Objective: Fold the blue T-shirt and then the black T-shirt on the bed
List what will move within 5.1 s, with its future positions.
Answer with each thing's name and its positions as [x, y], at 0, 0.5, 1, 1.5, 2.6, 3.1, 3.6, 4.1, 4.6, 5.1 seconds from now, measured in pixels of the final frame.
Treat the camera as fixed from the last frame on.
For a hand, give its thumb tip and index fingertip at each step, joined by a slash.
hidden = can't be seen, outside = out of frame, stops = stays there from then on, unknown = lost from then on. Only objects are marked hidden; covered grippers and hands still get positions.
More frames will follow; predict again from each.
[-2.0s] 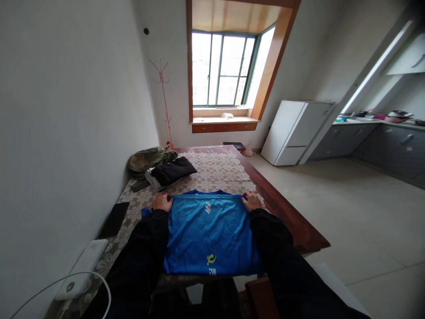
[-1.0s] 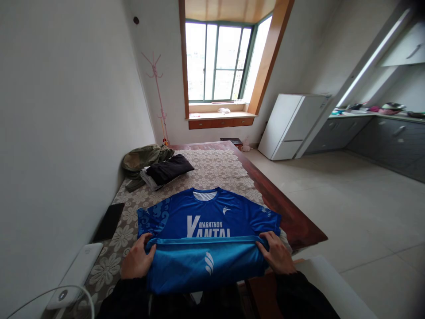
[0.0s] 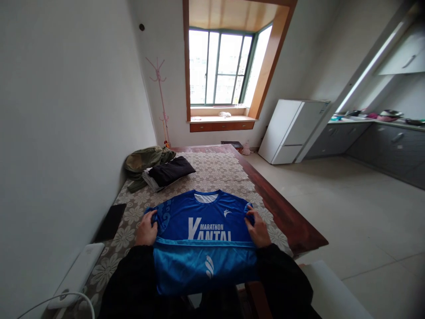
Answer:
blue T-shirt: [207, 242] [209, 242] [209, 242] [208, 242] [207, 242] [208, 243] [209, 246] [210, 249] [210, 236] [209, 232]
left hand: [155, 222]/[159, 211] [159, 223]/[166, 217] [172, 218]/[173, 208] [181, 221]/[180, 208] [153, 258]/[152, 258] [145, 265]/[140, 266] [137, 263]/[138, 270] [135, 267]/[137, 259] [155, 199]/[154, 196] [168, 194]/[166, 191]
right hand: [246, 219]/[245, 216] [255, 226]/[246, 223] [241, 221]/[240, 210] [233, 222]/[232, 209] [265, 260]/[261, 257] [272, 274]/[267, 263] [287, 282]/[283, 282] [293, 277]/[284, 275] [255, 195]/[253, 195] [242, 193]/[243, 192]

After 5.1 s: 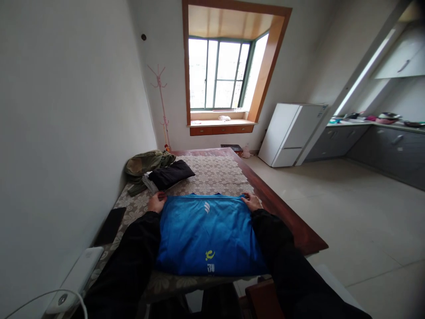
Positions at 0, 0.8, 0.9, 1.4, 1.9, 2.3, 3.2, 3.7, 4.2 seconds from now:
blue T-shirt: [209, 236] [208, 235] [209, 236] [209, 235] [208, 235] [208, 237] [209, 244] stops
left hand: [167, 198]/[166, 194] [155, 263]/[156, 257] [156, 265]/[154, 261] [155, 257]/[155, 258] [152, 262]/[150, 256] [146, 266]/[146, 261] [145, 291]/[146, 281] [139, 286]/[144, 284] [135, 269]/[139, 270]
right hand: [241, 196]/[242, 195] [271, 271]/[273, 272] [271, 272]/[273, 274] [273, 270]/[275, 272] [279, 270]/[281, 271] [273, 271]/[274, 264] [285, 283]/[281, 278] [282, 284]/[277, 279] [294, 271]/[289, 269]

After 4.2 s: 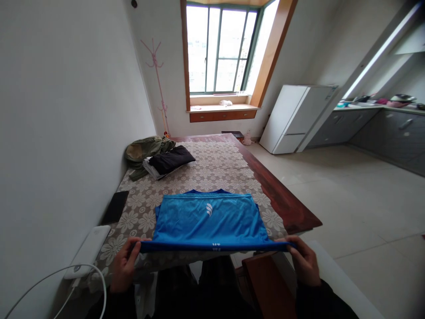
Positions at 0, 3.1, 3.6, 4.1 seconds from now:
blue T-shirt: [210, 222] [206, 201] stops

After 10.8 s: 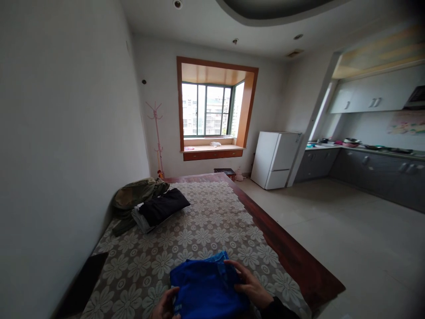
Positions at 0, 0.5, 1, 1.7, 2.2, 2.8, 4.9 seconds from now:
blue T-shirt: [207, 287] [209, 287] [226, 258] [267, 241] [266, 233] [266, 244] [266, 244]
black T-shirt: [163, 206] [163, 206] [163, 206] [163, 206] [163, 206] [163, 206] [187, 302]
right hand: [239, 292]/[225, 266] [244, 300]/[228, 282] [253, 255]/[243, 241] [280, 260]/[278, 258] [249, 246]/[248, 235] [169, 231]/[162, 222] [243, 275]/[244, 252]

